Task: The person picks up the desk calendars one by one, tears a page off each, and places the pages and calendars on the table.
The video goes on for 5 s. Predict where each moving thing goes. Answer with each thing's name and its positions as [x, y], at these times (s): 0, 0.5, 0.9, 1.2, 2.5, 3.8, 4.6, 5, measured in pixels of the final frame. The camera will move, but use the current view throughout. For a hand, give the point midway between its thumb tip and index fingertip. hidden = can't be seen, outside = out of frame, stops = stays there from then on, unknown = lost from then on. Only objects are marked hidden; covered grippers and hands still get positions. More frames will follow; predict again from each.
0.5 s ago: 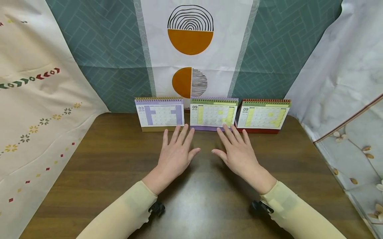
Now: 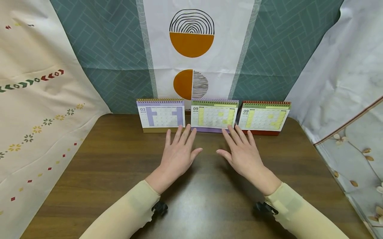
right hand: [219, 141] [224, 140] [230, 138] [236, 137] [259, 134] unknown

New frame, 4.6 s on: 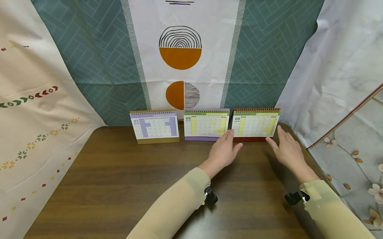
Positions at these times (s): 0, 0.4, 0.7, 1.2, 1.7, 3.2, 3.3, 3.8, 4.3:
desk calendar with red base: [255, 125] [255, 125] [255, 125] [255, 125] [257, 128] [261, 145] [260, 146] [241, 145] [224, 142]
green and yellow September calendar page: [255, 124] [255, 124] [255, 124] [256, 124] [257, 128] [262, 142] [260, 143] [242, 142] [225, 138]
left hand: [236, 136] [235, 135] [234, 135] [232, 135] [233, 137] [235, 148] [234, 148] [217, 150] [202, 150]
right hand: [272, 132] [274, 129] [275, 129] [268, 129] [270, 135] [282, 155] [281, 155] [265, 153] [247, 148]

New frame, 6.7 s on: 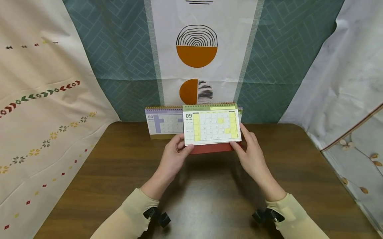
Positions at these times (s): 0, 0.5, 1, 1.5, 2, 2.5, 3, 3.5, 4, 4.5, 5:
desk calendar with red base: [212, 128] [211, 129] [213, 132] [215, 133] [212, 133] [212, 134] [214, 135] [215, 136] [215, 137] stops
green and yellow September calendar page: [212, 125] [212, 125] [213, 126] [215, 125] [214, 122] [214, 122] [215, 121] [215, 121] [214, 122] [215, 122] [220, 114]
left hand: [191, 142] [192, 143] [193, 145] [195, 146] [194, 146] [194, 146] [195, 148] stops
right hand: [234, 134] [234, 134] [235, 137] [238, 137] [234, 135] [227, 132] [214, 130] [204, 128] [203, 132] [207, 128] [223, 103]

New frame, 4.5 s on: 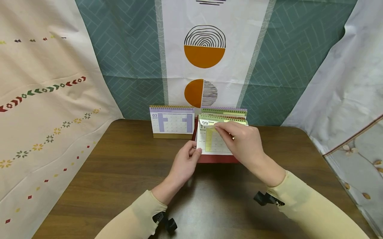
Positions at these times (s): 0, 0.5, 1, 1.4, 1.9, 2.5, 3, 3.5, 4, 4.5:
desk calendar with red base: [221, 139] [223, 139] [222, 139] [223, 139] [224, 140] [227, 140] [230, 140] [225, 143] [225, 142] [223, 140]
green and yellow September calendar page: [223, 123] [228, 116] [232, 114] [248, 111] [273, 102] [282, 104] [282, 103] [304, 108] [311, 125] [308, 133]
right hand: [214, 128] [231, 104] [236, 96] [256, 83] [290, 73] [303, 77] [301, 81] [324, 80] [316, 97] [304, 112]

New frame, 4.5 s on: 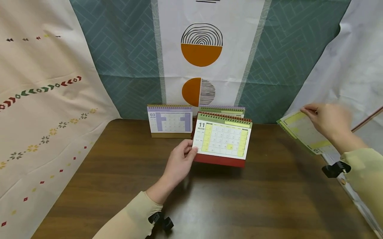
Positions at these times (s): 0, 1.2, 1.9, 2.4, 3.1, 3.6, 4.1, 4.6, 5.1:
desk calendar with red base: [221, 139] [222, 137] [225, 136] [230, 137] [236, 141] [242, 142] [249, 141] [257, 141] [268, 141]
green and yellow September calendar page: [305, 131] [291, 159] [299, 172] [304, 179] [308, 179] stops
left hand: [197, 148] [197, 146] [201, 145] [205, 146] [212, 149] [216, 149] [224, 148] [232, 146] [241, 146]
right hand: [302, 110] [288, 156] [287, 183] [285, 189] [266, 161] [257, 156] [261, 154] [270, 154] [280, 153]

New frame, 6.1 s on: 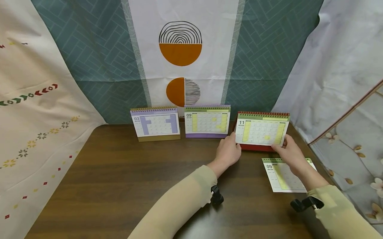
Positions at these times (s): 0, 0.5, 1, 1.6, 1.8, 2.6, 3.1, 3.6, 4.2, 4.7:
desk calendar with red base: [262, 131] [262, 130] [261, 130] [260, 127] [261, 125] [259, 122] stops
left hand: [235, 138] [235, 138] [234, 138] [236, 139] [236, 138] [237, 136] [237, 139] [228, 139] [211, 137] [198, 132]
right hand: [274, 140] [274, 138] [275, 137] [274, 134] [273, 133] [271, 130] [274, 130] [269, 132] [253, 133] [237, 134]

